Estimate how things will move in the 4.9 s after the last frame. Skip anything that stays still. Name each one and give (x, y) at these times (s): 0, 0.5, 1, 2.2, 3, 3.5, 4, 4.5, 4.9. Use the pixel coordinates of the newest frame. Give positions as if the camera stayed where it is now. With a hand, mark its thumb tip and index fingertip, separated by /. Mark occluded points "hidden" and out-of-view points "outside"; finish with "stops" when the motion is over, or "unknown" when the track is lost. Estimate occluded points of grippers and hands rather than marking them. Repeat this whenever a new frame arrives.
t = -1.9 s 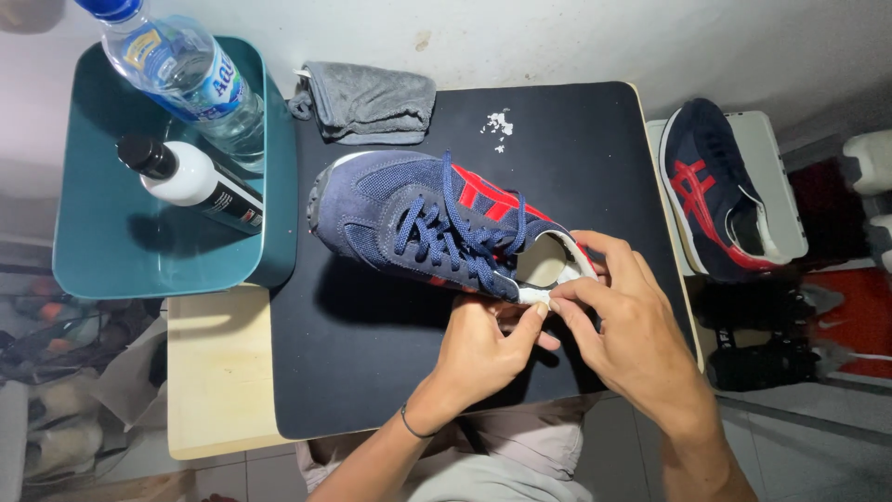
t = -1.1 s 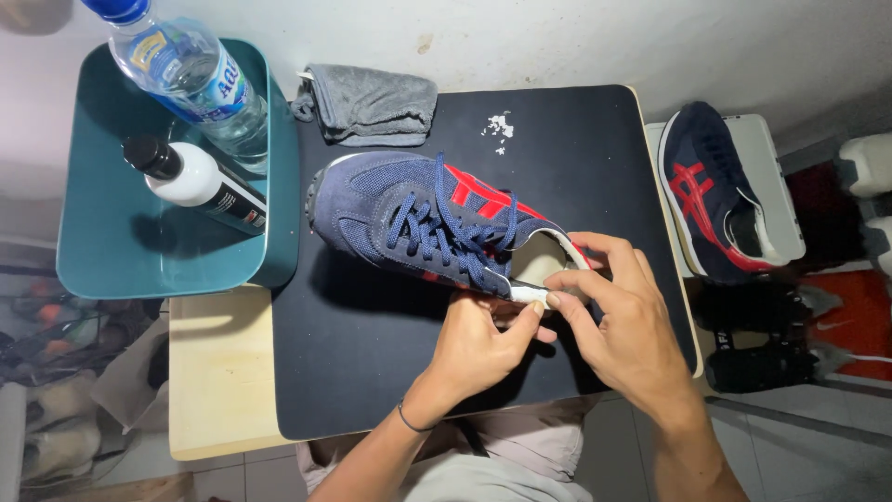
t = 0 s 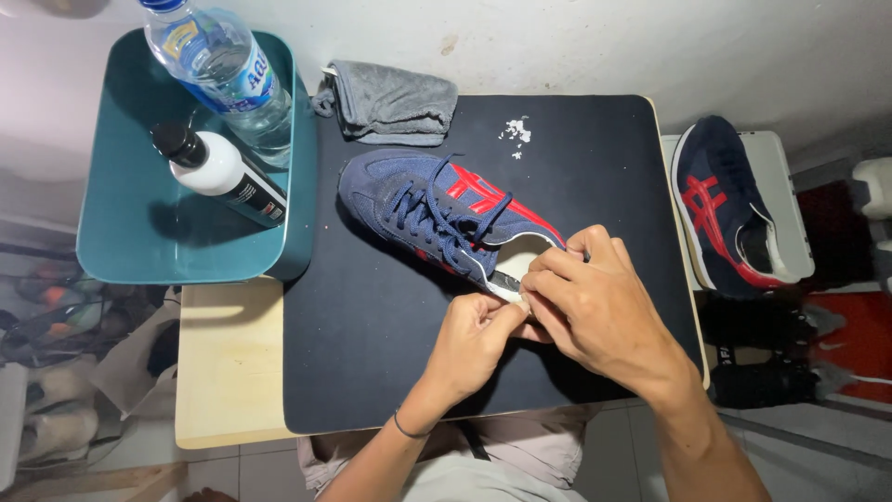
navy sneaker with red stripes: (463, 230) (461, 223) (464, 220) (460, 229) (468, 227) (472, 222) (478, 223) (511, 246) (467, 303)
left hand: (523, 307)/(502, 339) (517, 305)/(523, 337) (521, 305)/(542, 340) (519, 304)/(539, 336) (522, 299)/(545, 319) (527, 294)/(547, 315) (546, 301)/(554, 323) (509, 229)/(512, 211) (508, 226)/(494, 200)
right hand: (523, 292)/(529, 294) (529, 289)/(534, 291) (532, 293)/(535, 304) (525, 291)/(535, 299) (570, 136)/(572, 158) (594, 189)/(575, 157) (585, 261)/(577, 203) (621, 211)/(609, 156) (542, 184)/(534, 146)

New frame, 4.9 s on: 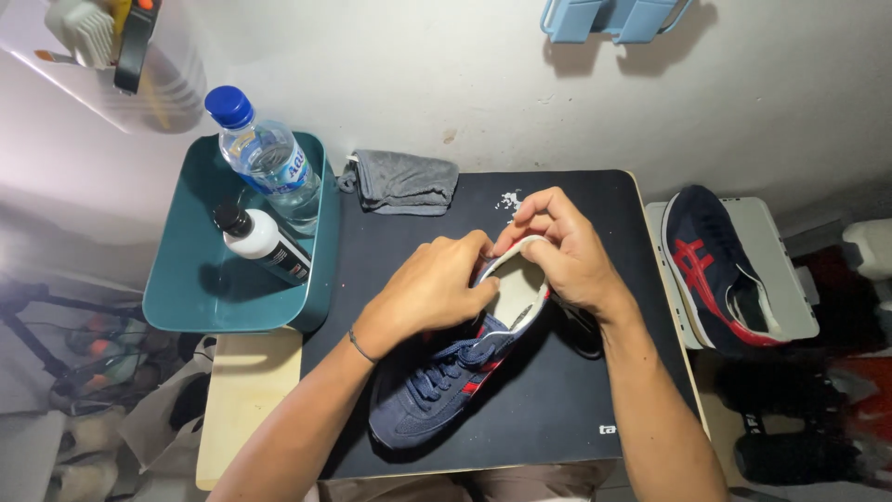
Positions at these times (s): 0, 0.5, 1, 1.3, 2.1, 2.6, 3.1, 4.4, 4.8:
navy sneaker with red stripes: (460, 351) (467, 348) (469, 344) (469, 339) stops
left hand: (493, 284)/(484, 262) (459, 267)/(462, 253) (510, 248)/(519, 224) (505, 244)/(511, 232) (499, 246)/(506, 232) (503, 250)/(510, 236) (499, 250)/(507, 234) (485, 244)/(495, 236) (480, 243)/(491, 227)
right hand: (524, 249)/(515, 218) (498, 251)/(502, 231) (525, 248)/(524, 233) (516, 247)/(516, 238) (509, 241)/(507, 241) (511, 238)/(514, 249) (533, 232)/(533, 242) (495, 254)/(498, 245) (494, 254)/(499, 238)

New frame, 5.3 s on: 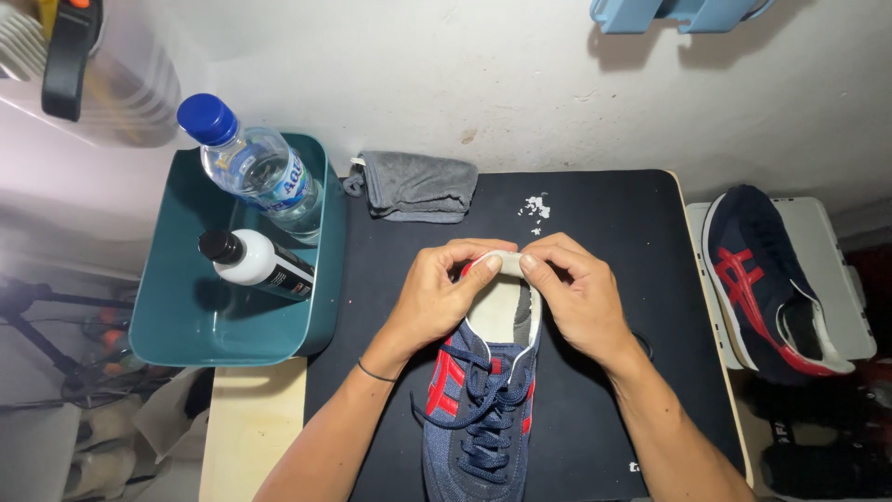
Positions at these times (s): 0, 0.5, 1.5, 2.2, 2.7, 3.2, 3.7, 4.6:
navy sneaker with red stripes: (484, 382) (489, 384) (513, 401) (508, 399) (509, 396) (517, 393) (520, 391) (525, 394)
left hand: (501, 260)/(508, 266) (500, 257)/(509, 247) (504, 277)/(513, 267) (491, 263)/(514, 270) (480, 253)/(498, 254) (483, 249)/(488, 280) (480, 246)/(482, 282) (483, 250)/(482, 288)
right hand: (521, 259)/(514, 268) (513, 273)/(510, 256) (521, 273)/(512, 269) (536, 260)/(519, 279) (536, 301)/(544, 310) (523, 287)/(517, 309) (524, 293)/(513, 285) (533, 296)/(520, 292)

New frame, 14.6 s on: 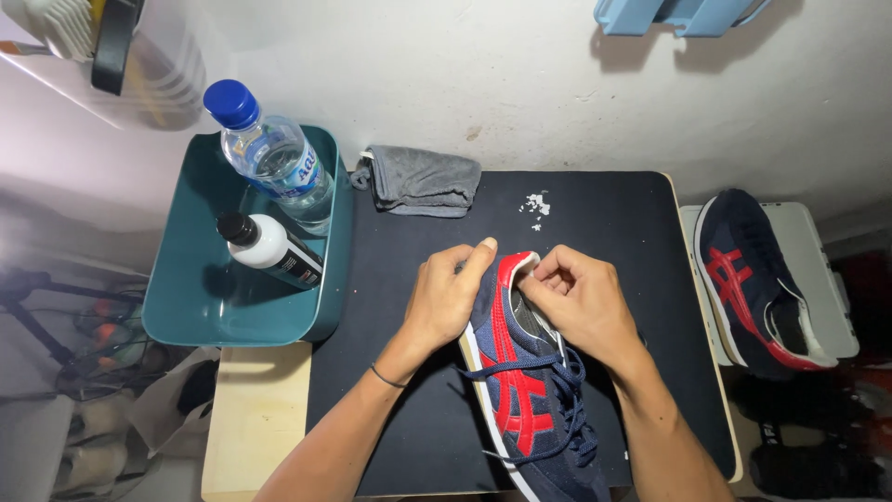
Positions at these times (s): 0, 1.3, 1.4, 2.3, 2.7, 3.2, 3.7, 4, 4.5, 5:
right hand: (521, 284)/(534, 282) (526, 282)/(532, 284) (533, 284)/(531, 286) (521, 296)/(529, 292) (531, 283)/(530, 294) (538, 282)/(531, 286) (532, 267)/(520, 272) (513, 281)/(525, 283) (535, 284)/(518, 280) (527, 287)/(518, 290)

